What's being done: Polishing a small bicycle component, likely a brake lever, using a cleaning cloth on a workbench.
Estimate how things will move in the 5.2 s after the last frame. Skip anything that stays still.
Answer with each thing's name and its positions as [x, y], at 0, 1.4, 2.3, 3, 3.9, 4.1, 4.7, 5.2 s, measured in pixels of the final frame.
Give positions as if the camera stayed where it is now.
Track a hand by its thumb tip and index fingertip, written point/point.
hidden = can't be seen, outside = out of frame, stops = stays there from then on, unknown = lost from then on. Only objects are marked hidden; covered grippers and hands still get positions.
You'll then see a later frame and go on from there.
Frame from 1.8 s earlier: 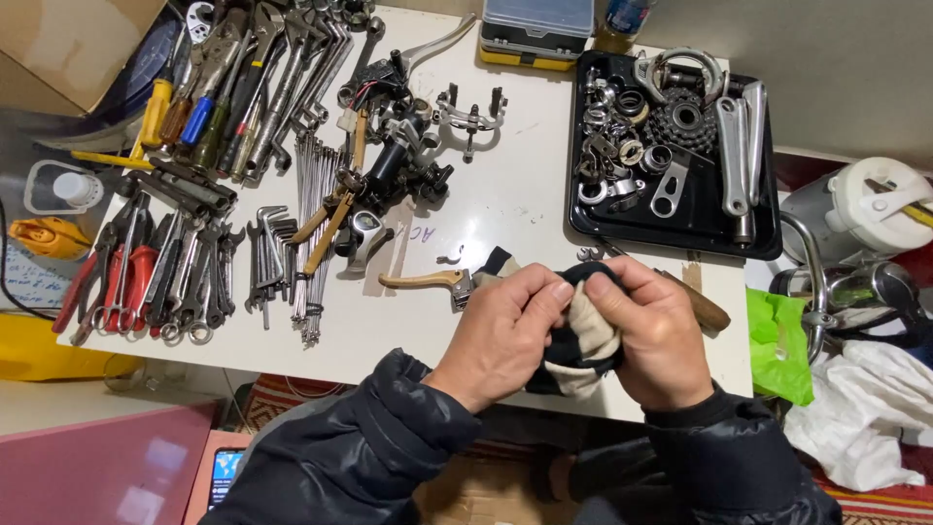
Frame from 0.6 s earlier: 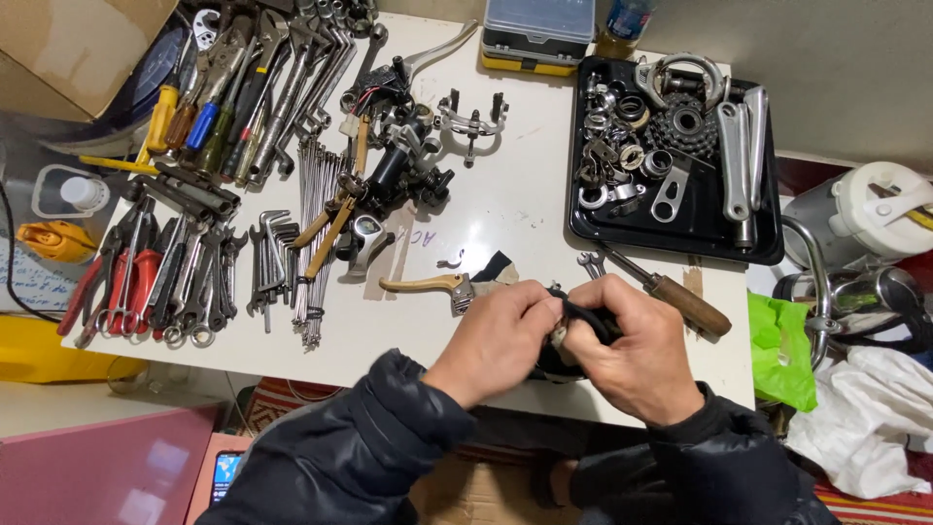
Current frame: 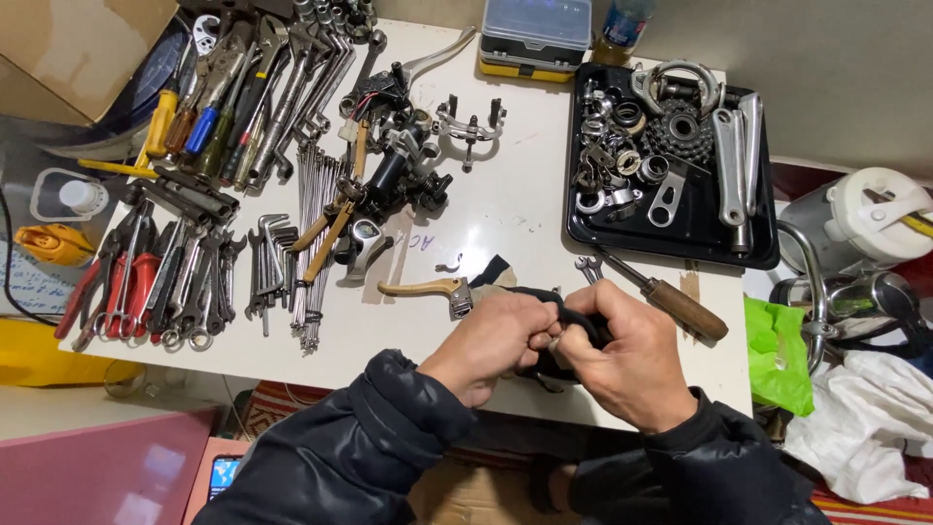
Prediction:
black and beige striped cloth: [554, 330] [565, 336] [566, 337] [574, 338] [574, 338] [573, 338] [575, 341] [580, 345]
tiny metal bolt: hidden [556, 294] [562, 289] [570, 302] [572, 300] [571, 302] [574, 297] [582, 306]
left hand: [553, 317]/[556, 329] [554, 306]/[549, 319] [554, 282]/[562, 301] [561, 291]/[570, 310] [560, 285]/[568, 320] [560, 285]/[568, 323] [566, 295]/[573, 318] [573, 300]/[573, 334]
right hand: [573, 321]/[565, 321] [581, 321]/[571, 316] [565, 296]/[563, 277] [576, 314]/[568, 302] [575, 316]/[572, 287] [572, 318]/[572, 290] [572, 314]/[569, 293] [575, 325]/[575, 305]

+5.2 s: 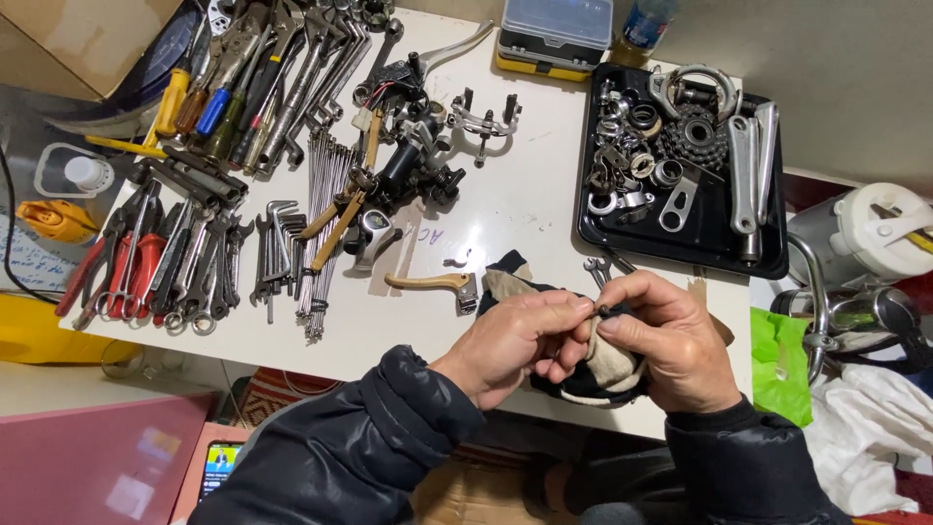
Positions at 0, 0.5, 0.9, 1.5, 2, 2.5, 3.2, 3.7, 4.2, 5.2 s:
black and beige striped cloth: [596, 347] [597, 348] [600, 349] [582, 319] [574, 321] [574, 321] [574, 321] [574, 321] [578, 329] [575, 322]
tiny metal bolt: [598, 308] [597, 305] [600, 303] [594, 291] [582, 299] [579, 297] [585, 304] [578, 300] hidden hidden
left hand: [590, 301]/[588, 336] [589, 298]/[590, 329] [591, 300]/[595, 324] [582, 288]/[590, 320] [572, 298]/[577, 321] [567, 301]/[575, 319] [574, 306]/[572, 331] [567, 309]/[578, 323] [574, 304]/[568, 322] [571, 290]/[566, 313]
right hand: [589, 326]/[590, 307] [598, 320]/[602, 298] [608, 318]/[609, 299] [605, 303]/[603, 285] [591, 310]/[586, 296] [593, 303]/[591, 290] [595, 305]/[592, 291] [590, 305]/[588, 290] [587, 303]/[583, 290] [606, 282]/[600, 271]

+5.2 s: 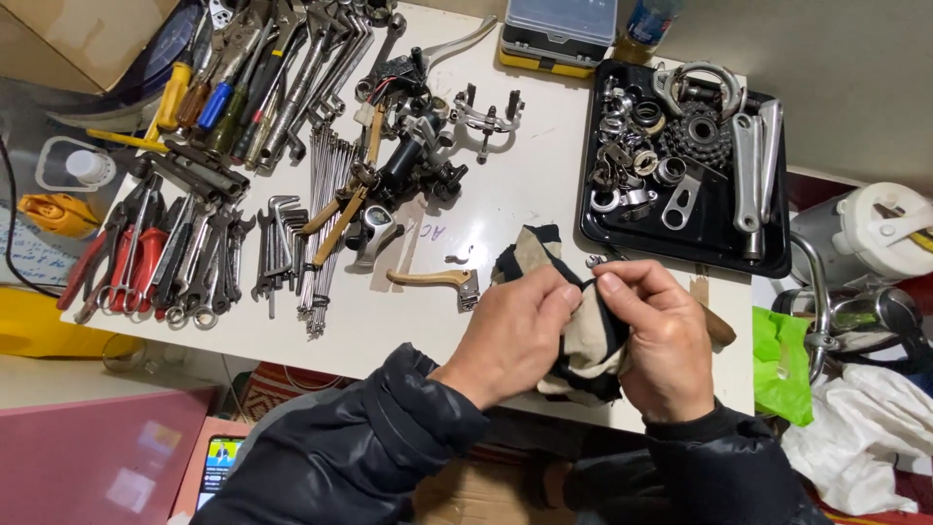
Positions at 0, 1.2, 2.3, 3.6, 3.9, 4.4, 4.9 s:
left hand: [573, 286]/[569, 309] [569, 283]/[582, 311] [576, 286]/[587, 311] [577, 284]/[587, 311] [579, 269]/[589, 309] [583, 281]/[584, 317] [581, 281]/[584, 315]
right hand: [608, 279]/[602, 268] [612, 279]/[608, 265] [597, 288]/[587, 273] [592, 287]/[603, 259] [593, 294]/[611, 266] [575, 310]/[593, 290] [582, 306]/[598, 290]

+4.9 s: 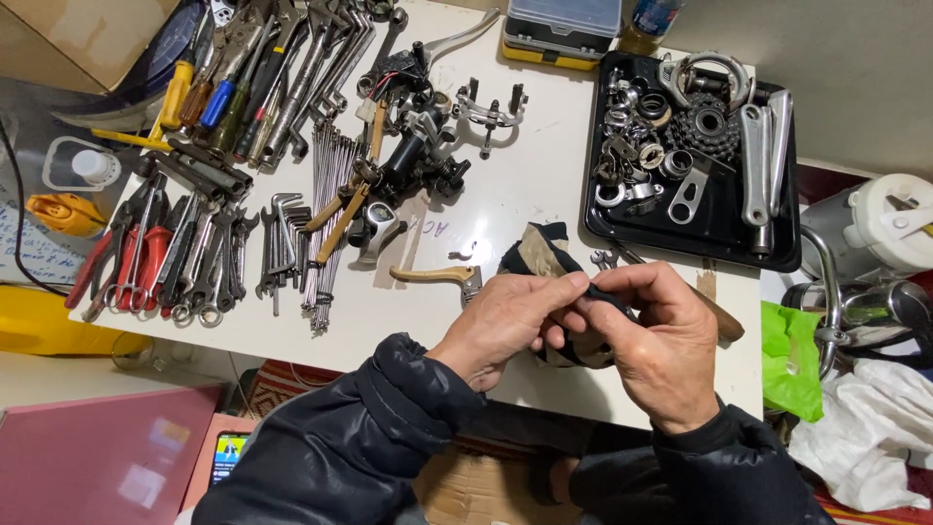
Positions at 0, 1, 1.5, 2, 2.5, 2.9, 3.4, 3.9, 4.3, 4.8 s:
black and beige striped cloth: [574, 309] [575, 311] [587, 307] [580, 325] [573, 320] [564, 325] [569, 328] [569, 328] [566, 325] [561, 324]
left hand: [584, 276]/[588, 310] [580, 273]/[587, 301] [561, 280]/[561, 264] [571, 297]/[574, 285] [568, 293]/[569, 296] [564, 299]/[567, 314] [571, 290]/[571, 289] [571, 291]/[561, 299] [576, 293]/[561, 310] [574, 289]/[561, 318]
right hand: [586, 301]/[602, 285] [586, 293]/[594, 261] [621, 272]/[626, 254] [585, 290]/[580, 287] [591, 284]/[584, 283] [574, 311]/[571, 301] [584, 300]/[586, 280] [575, 313]/[579, 293] [586, 316]/[591, 309] [581, 321]/[581, 310]

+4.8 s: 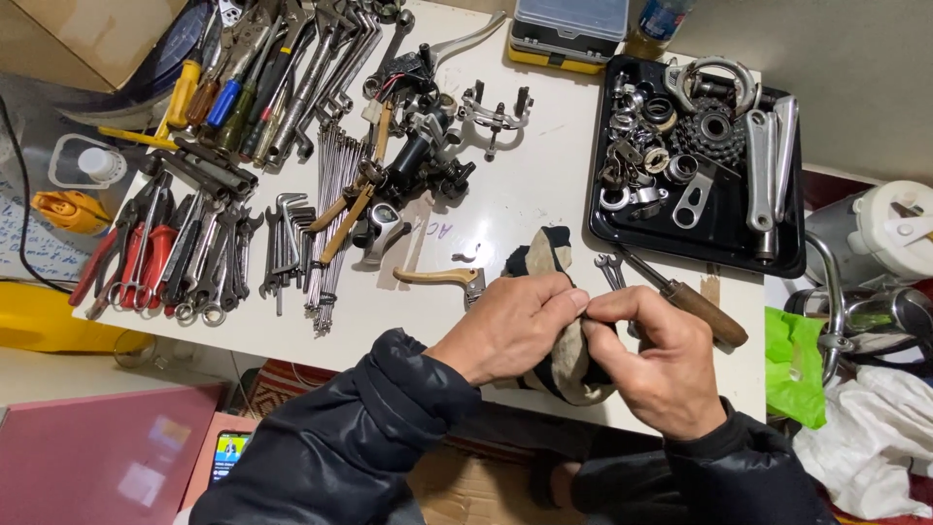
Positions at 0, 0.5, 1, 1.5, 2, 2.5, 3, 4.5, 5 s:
left hand: [578, 292]/[564, 321] [580, 281]/[565, 314] [564, 276]/[559, 311] [575, 285]/[562, 317] [553, 261]/[554, 303] [567, 282]/[564, 306] [567, 281]/[561, 319] [457, 256]/[455, 247] [458, 256]/[456, 251]
right hand: [585, 324]/[585, 314] [585, 320]/[588, 301] [588, 309]/[587, 295] [594, 313]/[599, 306] [603, 293]/[604, 279] [584, 300]/[584, 289] [581, 307]/[586, 299] [600, 286]/[588, 263] [596, 285]/[591, 270]

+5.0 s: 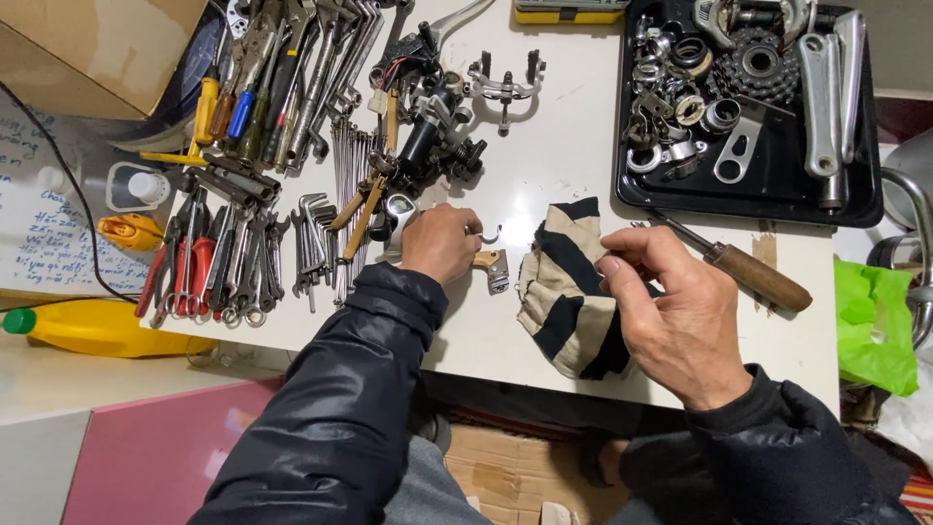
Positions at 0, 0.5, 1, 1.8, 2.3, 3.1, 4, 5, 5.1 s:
black and beige striped cloth: [570, 289] [570, 289] [570, 289] [570, 289] [573, 289] [580, 272] [699, 311] [569, 260] [565, 274]
small curved metal clamp: [490, 236] [539, 206] [578, 236] [551, 251] hidden hidden [483, 243] hidden hidden
left hand: [476, 239]/[475, 233] [531, 224]/[526, 216] [574, 262]/[572, 249] [558, 242]/[552, 230] [487, 227]/[489, 218] [511, 219]/[507, 217] [594, 261]/[591, 257] [555, 173]/[552, 164] [536, 165]/[530, 158]
right hand: [608, 258]/[601, 243] [599, 267]/[597, 241] [580, 252]/[573, 235] [575, 265]/[569, 246] [605, 327]/[603, 271] [624, 317]/[615, 266] [771, 308]/[749, 299] [610, 270]/[621, 255] [636, 299]/[632, 282]

